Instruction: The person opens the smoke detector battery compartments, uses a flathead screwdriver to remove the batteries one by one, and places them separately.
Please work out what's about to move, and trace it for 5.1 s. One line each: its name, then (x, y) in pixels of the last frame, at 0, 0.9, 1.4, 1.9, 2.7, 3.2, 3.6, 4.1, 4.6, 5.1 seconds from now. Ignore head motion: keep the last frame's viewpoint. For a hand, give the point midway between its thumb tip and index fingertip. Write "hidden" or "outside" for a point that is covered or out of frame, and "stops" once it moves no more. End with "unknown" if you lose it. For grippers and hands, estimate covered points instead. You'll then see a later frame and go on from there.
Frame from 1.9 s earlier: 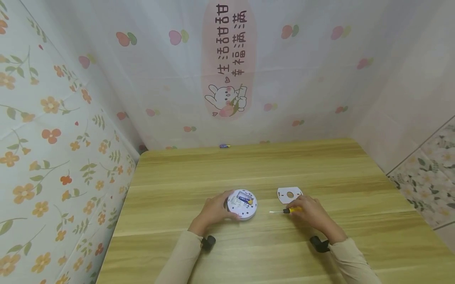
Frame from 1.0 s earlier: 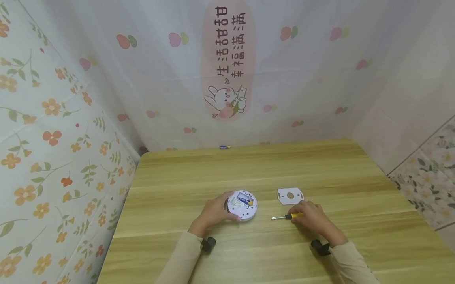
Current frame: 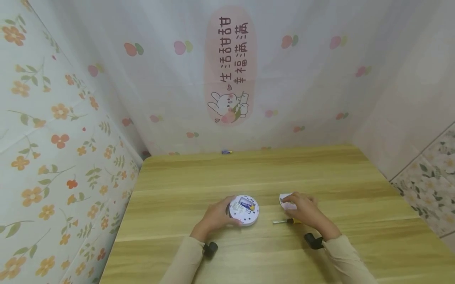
blue and yellow battery: (247, 206) (247, 206) (246, 204) (246, 205) (264, 204) (280, 216) (283, 226) stops
right hand: (286, 208) (255, 201) (251, 207) (251, 207) (267, 206) (284, 218) (288, 226) (287, 230) (287, 227) (288, 209)

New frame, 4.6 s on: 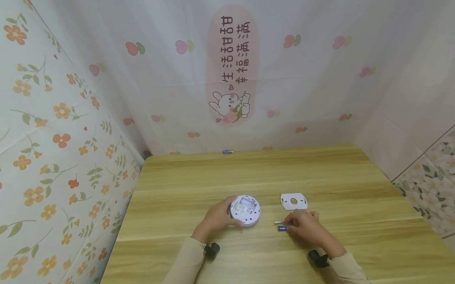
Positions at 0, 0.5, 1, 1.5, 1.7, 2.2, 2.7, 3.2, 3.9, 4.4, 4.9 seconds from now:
right hand: (289, 227) (290, 209) (281, 187) (275, 174) (272, 170) (264, 161) (259, 157) (254, 154) (250, 150) (244, 151) (242, 152)

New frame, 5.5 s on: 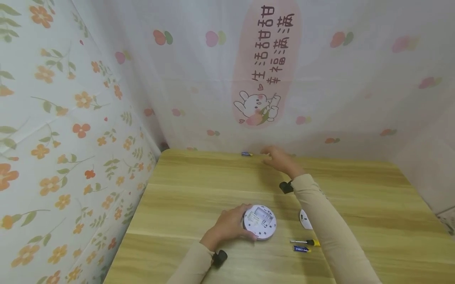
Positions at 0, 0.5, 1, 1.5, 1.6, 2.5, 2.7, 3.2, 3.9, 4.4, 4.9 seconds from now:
right hand: (264, 157) (263, 158) (261, 158) (260, 157) (259, 157) (257, 157) (257, 157) (255, 156) (253, 157) stops

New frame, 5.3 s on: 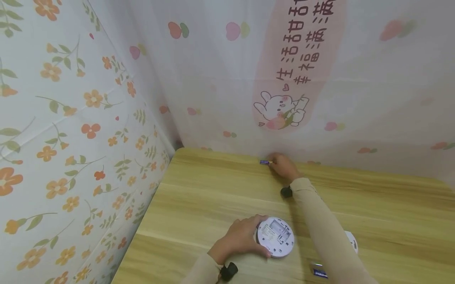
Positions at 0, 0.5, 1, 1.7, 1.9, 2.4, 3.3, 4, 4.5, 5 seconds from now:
blue and yellow battery: (266, 163) (270, 163) (279, 159) (287, 166) (292, 171) (306, 184) (320, 209) (324, 232) (325, 244) (326, 255)
right hand: (272, 163) (277, 164) (286, 161) (294, 168) (300, 172) (314, 185) (330, 212) (334, 236) (334, 247) (336, 259)

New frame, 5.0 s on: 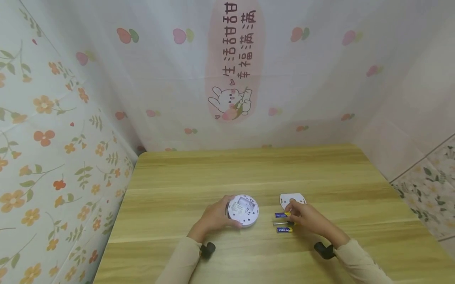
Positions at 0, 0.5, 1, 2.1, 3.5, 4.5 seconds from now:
blue and yellow battery: (282, 215) (283, 223) (285, 224) (285, 234) stops
right hand: (290, 216) (291, 225) (291, 226) (292, 236) (300, 210) (293, 202)

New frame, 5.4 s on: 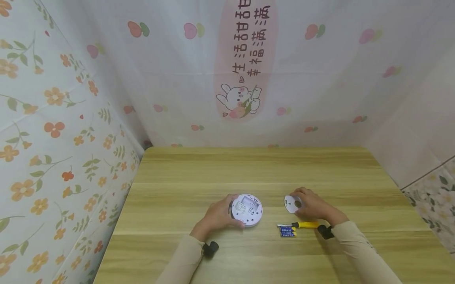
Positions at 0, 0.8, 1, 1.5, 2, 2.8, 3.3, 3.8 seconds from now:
white mounting plate: (295, 204) (293, 199) (292, 200) (288, 202) (274, 207) (255, 208) (245, 208) (243, 208)
right hand: (296, 205) (295, 200) (293, 202) (290, 203) (275, 208) (255, 209) (246, 208) (244, 209)

